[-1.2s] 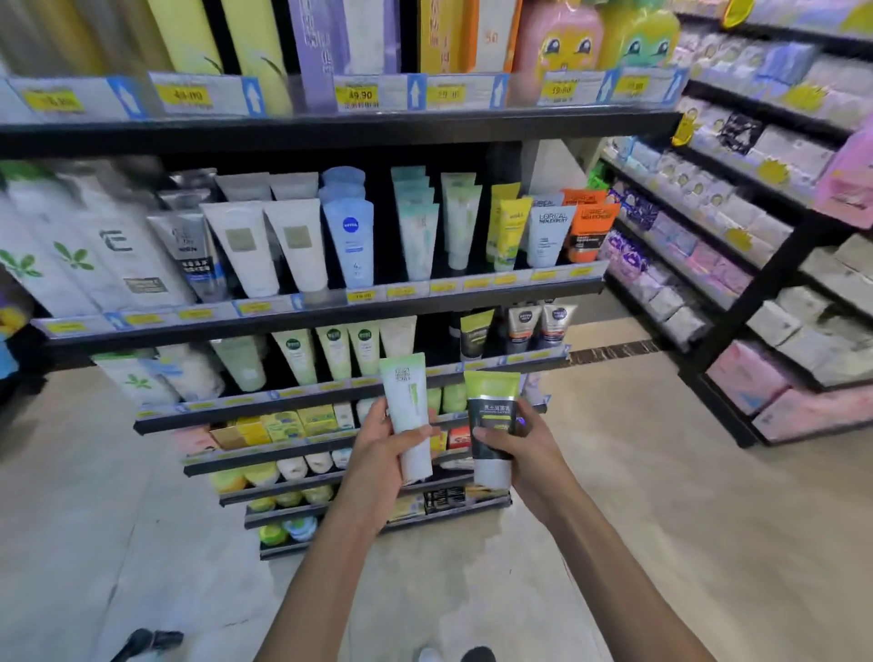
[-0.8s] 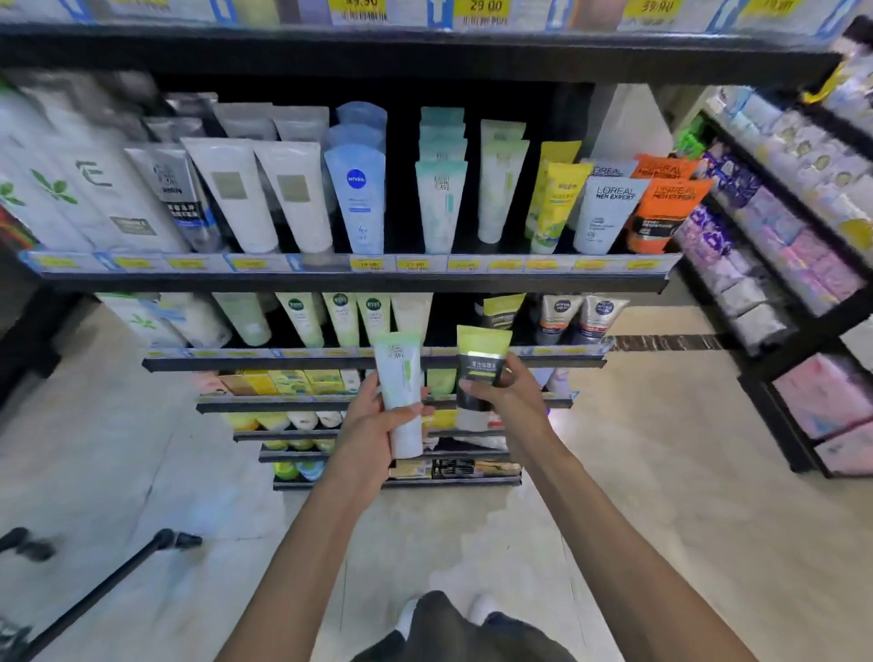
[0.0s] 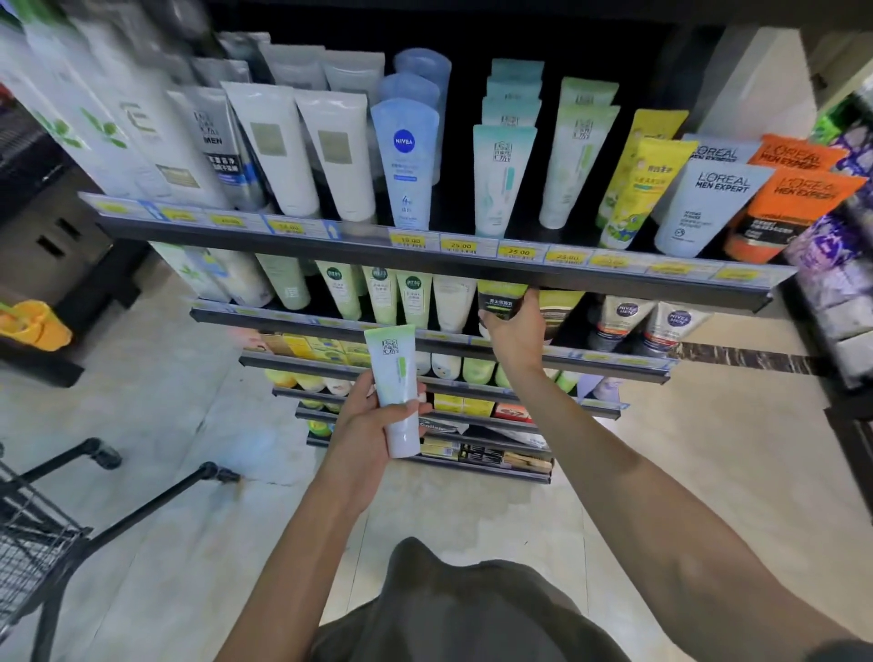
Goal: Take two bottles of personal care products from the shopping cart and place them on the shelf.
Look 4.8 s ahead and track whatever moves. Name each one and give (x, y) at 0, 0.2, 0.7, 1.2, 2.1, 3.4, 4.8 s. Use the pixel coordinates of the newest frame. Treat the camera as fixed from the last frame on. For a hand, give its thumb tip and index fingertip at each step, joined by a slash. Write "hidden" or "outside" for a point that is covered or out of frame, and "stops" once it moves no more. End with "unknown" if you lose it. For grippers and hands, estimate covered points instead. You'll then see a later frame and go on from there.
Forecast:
pale green and white tube: (396, 389) (396, 387) (395, 394) (397, 401) (408, 410) (595, 151) (570, 191)
left hand: (416, 409)/(404, 367) (416, 406)/(405, 361) (415, 414)/(403, 367) (415, 422)/(404, 376) (425, 433)/(416, 385) (617, 179)/(589, 139) (573, 226)/(551, 186)
right hand: (479, 310)/(513, 291) (480, 307)/(506, 295) (481, 321)/(511, 301) (481, 318)/(507, 307) (492, 333)/(506, 325) (661, 277)/(671, 260) (659, 284)/(672, 261)

